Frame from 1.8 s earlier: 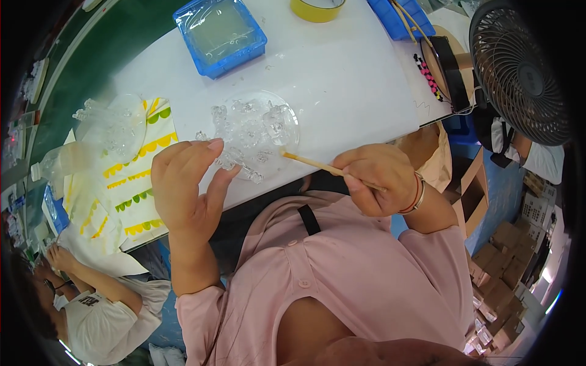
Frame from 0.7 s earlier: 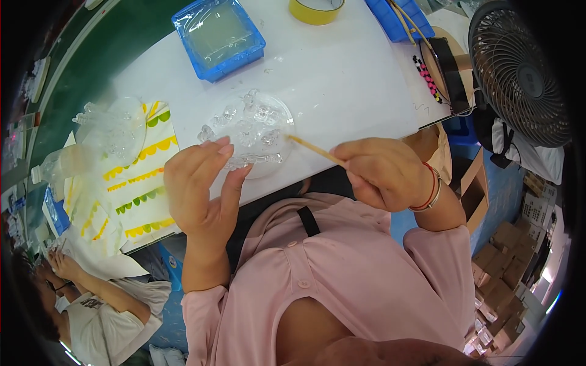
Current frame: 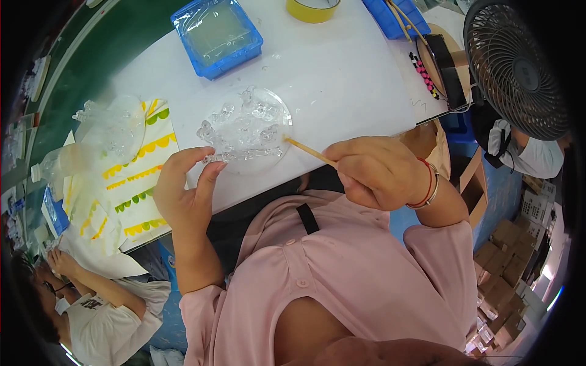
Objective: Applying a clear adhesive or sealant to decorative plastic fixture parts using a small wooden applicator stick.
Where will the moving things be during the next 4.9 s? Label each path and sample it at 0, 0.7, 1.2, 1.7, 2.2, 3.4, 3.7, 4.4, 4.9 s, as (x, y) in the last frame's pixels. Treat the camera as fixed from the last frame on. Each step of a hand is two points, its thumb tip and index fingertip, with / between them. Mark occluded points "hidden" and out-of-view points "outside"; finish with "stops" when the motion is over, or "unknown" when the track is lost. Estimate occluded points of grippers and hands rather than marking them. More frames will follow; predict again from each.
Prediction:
wooden applicator brush: (330, 162) (319, 164) (329, 146) (323, 149) (321, 169) (327, 175) (332, 162) (253, 27) (314, 23)
clear plastic ornament on round base: (247, 134) (246, 139) (249, 139) (250, 141) (253, 135) (258, 135) (252, 132) (225, 132) (226, 127)
left hand: (218, 163)/(204, 151) (243, 169)/(227, 167) (225, 170)/(203, 151) (235, 166)/(219, 149) (260, 169)/(241, 159) (262, 171)/(240, 162) (259, 171)/(237, 162) (240, 163)/(219, 157) (236, 156)/(218, 149)
right hand: (346, 168)/(344, 163) (338, 170)/(336, 167) (343, 151)/(341, 146) (340, 159)/(338, 156) (340, 171)/(335, 170) (350, 173)/(346, 173) (354, 160)/(351, 157) (256, 22)/(261, 17) (340, 9)/(333, 12)

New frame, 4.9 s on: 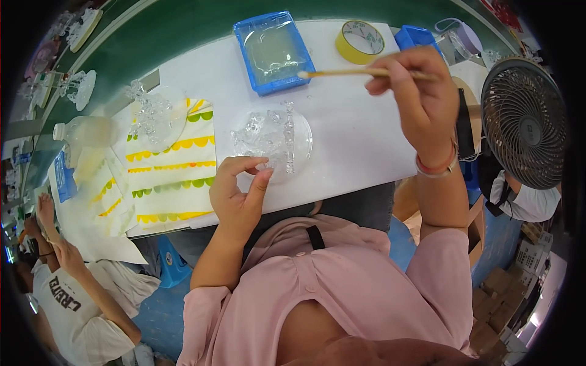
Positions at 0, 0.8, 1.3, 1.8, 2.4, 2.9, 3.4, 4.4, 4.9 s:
wooden applicator brush: (368, 73) (339, 131) (343, 131) (344, 138) (346, 166) (344, 173) (351, 162) (339, 199) (354, 176)
clear plastic ornament on round base: (271, 143) (275, 143) (274, 142) (278, 144) (281, 147) (283, 148) stops
left hand: (272, 170)/(258, 161) (262, 171)/(251, 164) (257, 172)/(248, 165) (266, 173)/(255, 166) (281, 176)/(269, 168) (285, 180)/(275, 169) (287, 179)/(279, 169) (259, 173)/(261, 169) (258, 174)/(258, 167)
right hand: (391, 67)/(384, 67) (352, 131)/(348, 128) (351, 129)/(349, 126) (351, 146)/(349, 142) (361, 163)/(356, 160) (353, 174)/(349, 171) (364, 167)/(361, 164) (351, 200)/(349, 199) (367, 178)/(363, 174)

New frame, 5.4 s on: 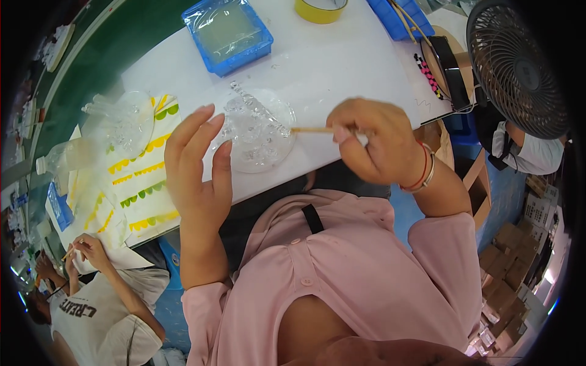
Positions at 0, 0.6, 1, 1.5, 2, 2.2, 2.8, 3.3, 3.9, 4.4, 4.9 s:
wooden applicator brush: (330, 131) (375, 89) (392, 74) (378, 83) (364, 66) (350, 46) (260, 45) (274, 35) (313, 29) (328, 146) (296, 163)
clear plastic ornament on round base: (255, 127) (242, 128) (96, 20) (136, 8) outside stops
clear plastic ornament on round base: (123, 123) (123, 123) (123, 123) (123, 123) (123, 128) (108, 109) (220, 127) (228, 127) (236, 122) stops
right hand: (344, 129)/(338, 128) (436, 93)/(427, 88) (450, 101)/(438, 86) (428, 119)/(418, 99) (423, 90)/(413, 74) (402, 54)/(395, 44) (279, 45)/(276, 42) (299, 20)/(299, 22) (370, 7)/(361, 13) (367, 164)/(365, 150) (327, 183)/(328, 181)

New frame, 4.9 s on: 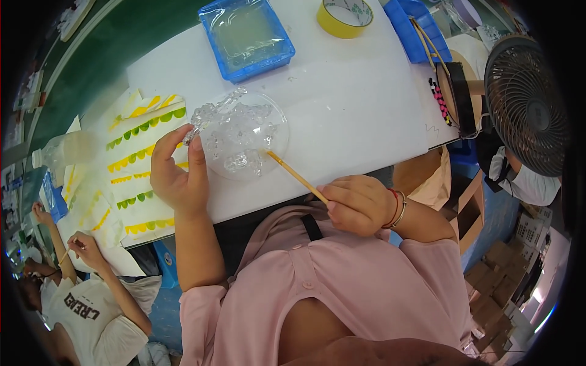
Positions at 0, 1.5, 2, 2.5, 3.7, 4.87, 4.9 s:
wooden applicator brush: (304, 182) (290, 151) (253, 151) (246, 165) (249, 122) (286, 143) (287, 144)
clear plastic ornament on round base: (240, 133) (248, 132) (254, 131) stops
left hand: (196, 138)/(183, 129) (202, 136)/(192, 128) (210, 133)/(199, 122) (212, 131)/(202, 121) (217, 131)/(204, 121) (209, 133)/(200, 124) (209, 133)/(200, 124)
right hand: (333, 203)/(334, 203) (327, 166)/(310, 162) (289, 150)/(263, 153) (282, 189)/(261, 183) (259, 128)/(251, 118) (294, 147)/(290, 141) (296, 148)/(291, 143)

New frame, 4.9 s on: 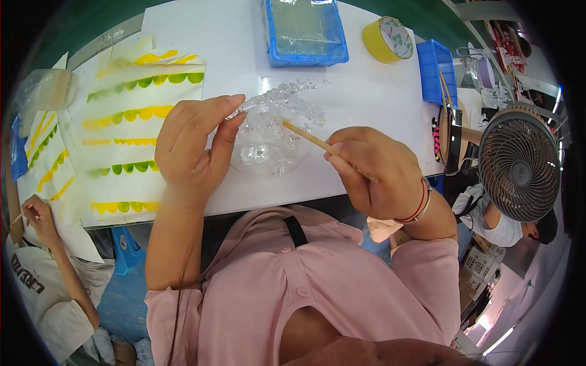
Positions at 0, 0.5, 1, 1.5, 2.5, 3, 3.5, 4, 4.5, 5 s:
wooden applicator brush: (330, 149) (322, 154) (329, 147) (320, 155) (344, 127) (344, 120) (366, 124) (347, 154) (353, 167) (350, 176)
right hand: (334, 155)/(339, 150) (349, 172)/(342, 171) (358, 169)/(351, 161) (356, 168)/(348, 164) (366, 133)/(356, 129) (366, 126)/(361, 121) (380, 131)/(380, 122) (363, 178)/(370, 170) (367, 179)/(371, 174) (368, 188)/(369, 183)

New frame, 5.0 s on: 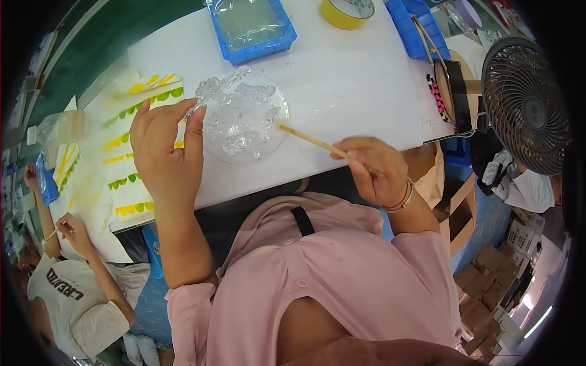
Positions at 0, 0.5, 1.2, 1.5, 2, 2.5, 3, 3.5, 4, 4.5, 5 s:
wooden applicator brush: (328, 146) (313, 168) (320, 153) (318, 173) (330, 146) (327, 177) (334, 141) (329, 139) (328, 146) (310, 176) (337, 157)
clear plastic ornament on round base: (239, 113) (235, 131) (242, 134) (243, 139) (249, 140) (254, 141) (236, 139) (237, 129) (237, 130) (243, 131) (248, 137)
left hand: (200, 109)/(194, 101) (193, 141)/(180, 128) (195, 142)/(180, 125) (194, 146)/(181, 127) (209, 159)/(190, 133) (209, 161)/(192, 138) (193, 160)/(176, 141) (200, 150)/(178, 133) (205, 150)/(180, 134) (219, 157)/(190, 139) (228, 161)/(197, 146)
right hand: (352, 156)/(349, 150) (332, 178)/(332, 172) (339, 170)/(342, 168) (335, 190)/(339, 189) (349, 163)/(346, 158) (343, 201)/(349, 194) (343, 150)/(347, 145) (337, 141)/(340, 136) (343, 153)/(346, 149) (328, 187)/(327, 190) (350, 164)/(352, 160)

